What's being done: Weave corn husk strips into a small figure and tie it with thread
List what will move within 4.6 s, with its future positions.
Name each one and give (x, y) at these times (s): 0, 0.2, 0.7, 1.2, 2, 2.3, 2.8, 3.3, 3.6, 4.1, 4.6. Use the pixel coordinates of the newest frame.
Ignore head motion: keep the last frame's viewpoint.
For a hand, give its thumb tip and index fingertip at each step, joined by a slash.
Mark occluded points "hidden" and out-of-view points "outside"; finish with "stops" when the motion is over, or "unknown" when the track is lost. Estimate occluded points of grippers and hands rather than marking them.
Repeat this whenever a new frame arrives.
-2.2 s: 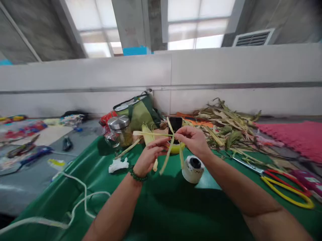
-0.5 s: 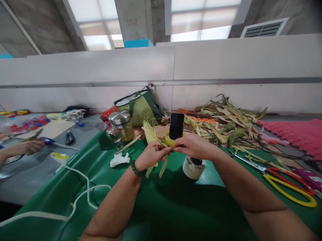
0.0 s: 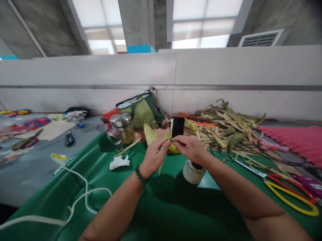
woven corn husk strips: (170, 139) (167, 141) (168, 143) (170, 145) (166, 146) (166, 145) (163, 142) (165, 144) (168, 144) (169, 151) (168, 148)
left hand: (168, 142)/(169, 150) (170, 141)/(166, 149) (171, 142)/(172, 146) (177, 148)/(173, 157) (172, 149)/(171, 147) (173, 151)/(172, 142) (169, 143)/(170, 139) (170, 144)/(172, 140) (173, 149)/(175, 146) (173, 153)/(176, 152) (173, 152)/(171, 151)
right hand: (174, 142)/(173, 145) (171, 146)/(172, 150) (171, 147)/(174, 154) (174, 138)/(176, 145) (170, 147)/(168, 150) (174, 146)/(170, 149) (172, 150)/(164, 149) (171, 149)/(165, 150) (162, 158)/(163, 161) (172, 154)/(167, 157) (170, 148)/(174, 153)

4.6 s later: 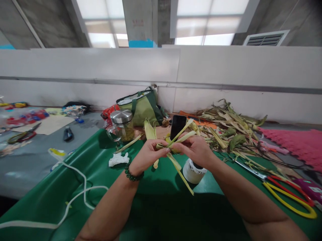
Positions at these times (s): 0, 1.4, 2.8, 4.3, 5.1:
left hand: (174, 151)/(172, 150) (176, 151)/(173, 152) (174, 149)/(170, 153) (173, 156)/(168, 160) (171, 151)/(168, 154)

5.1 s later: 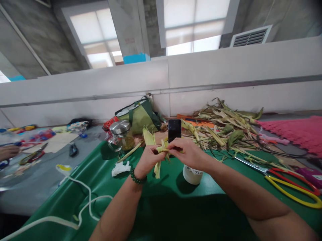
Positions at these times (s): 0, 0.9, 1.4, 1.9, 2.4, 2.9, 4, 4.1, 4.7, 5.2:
woven corn husk strips: (164, 148) (166, 152) (166, 150) (166, 155) (169, 151) (169, 150) (177, 139) (178, 138) (169, 146) (167, 148)
left hand: (167, 155)/(165, 158) (173, 148)/(174, 151) (174, 150)/(169, 156) unknown
right hand: (169, 151)/(167, 152) (166, 154)/(164, 158) (176, 134)/(175, 139) (163, 157)/(165, 162) (169, 146)/(172, 150) (174, 123)/(176, 132) (172, 141)/(176, 143) (172, 138)/(176, 140) (168, 150)/(168, 142) (172, 149)/(173, 145)

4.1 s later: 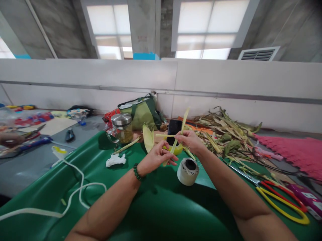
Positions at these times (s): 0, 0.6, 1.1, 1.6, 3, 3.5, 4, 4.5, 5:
woven corn husk strips: (178, 137) (168, 144) (166, 145) (167, 147) (162, 141) (161, 142) (161, 142) (164, 142) (166, 147)
left hand: (177, 153)/(167, 150) (169, 146)/(167, 144) (171, 146)/(167, 147) (170, 146)/(167, 153) (165, 141)/(164, 139) (164, 140)/(162, 140) (164, 141)/(161, 139) (163, 142)/(163, 141) (170, 149)/(168, 147)
right hand: (173, 136)/(175, 139) (167, 147)/(167, 140) (171, 147)/(172, 143) (177, 146)/(178, 145) (166, 148)/(172, 153) (159, 160)/(170, 168) (160, 158)/(168, 167) (169, 145)/(170, 147) (170, 150)/(172, 153)

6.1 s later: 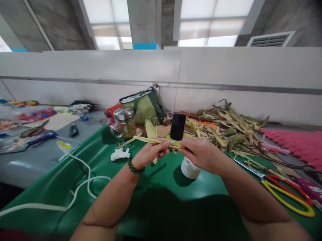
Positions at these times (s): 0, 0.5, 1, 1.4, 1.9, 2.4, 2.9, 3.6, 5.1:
woven corn husk strips: (170, 144) (169, 143) (169, 144) (170, 150) (171, 150) (171, 145) (178, 140) (171, 138) (174, 156)
left hand: (173, 142)/(172, 150) (175, 145)/(173, 146) (175, 143)/(172, 150) (176, 155)/(173, 157) (177, 155)/(174, 155) (178, 156)/(178, 160) (168, 142)/(169, 141) (170, 141)/(170, 143) (179, 157)/(177, 158)
right hand: (180, 149)/(184, 154) (173, 149)/(176, 152) (173, 148)/(172, 144) (176, 151)/(177, 156) (176, 151)/(178, 155) (168, 146)/(173, 151) (175, 133)/(179, 138) (173, 133)/(176, 138) (177, 160)/(177, 165)

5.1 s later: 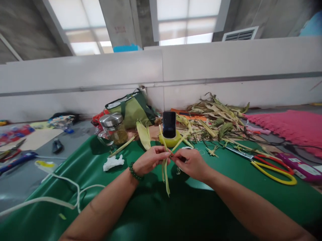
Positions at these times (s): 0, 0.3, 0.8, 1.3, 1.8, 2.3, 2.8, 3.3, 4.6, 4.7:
woven corn husk strips: (169, 155) (164, 149) (170, 147) (172, 147) (175, 147) (174, 149) (177, 143) (180, 141) (174, 149) (176, 149)
white thread spool: (186, 163) (186, 163) (205, 148) (208, 147) stops
left hand: (173, 155)/(172, 156) (169, 150)/(165, 153) (176, 148)/(171, 150) (177, 144)/(176, 150) (179, 145)/(178, 150) (181, 152)/(178, 152) (177, 142)/(177, 151) (154, 127)/(157, 133) (181, 152)/(175, 159) (182, 152)/(177, 158)
right hand: (172, 158)/(172, 163) (180, 151)/(176, 141) (202, 150)/(196, 140) (176, 155)/(178, 160) (177, 153)/(178, 158) (176, 156)/(176, 159) (177, 146)/(176, 146) (179, 145)/(177, 146) (177, 145)/(181, 151) (177, 145)/(180, 150)

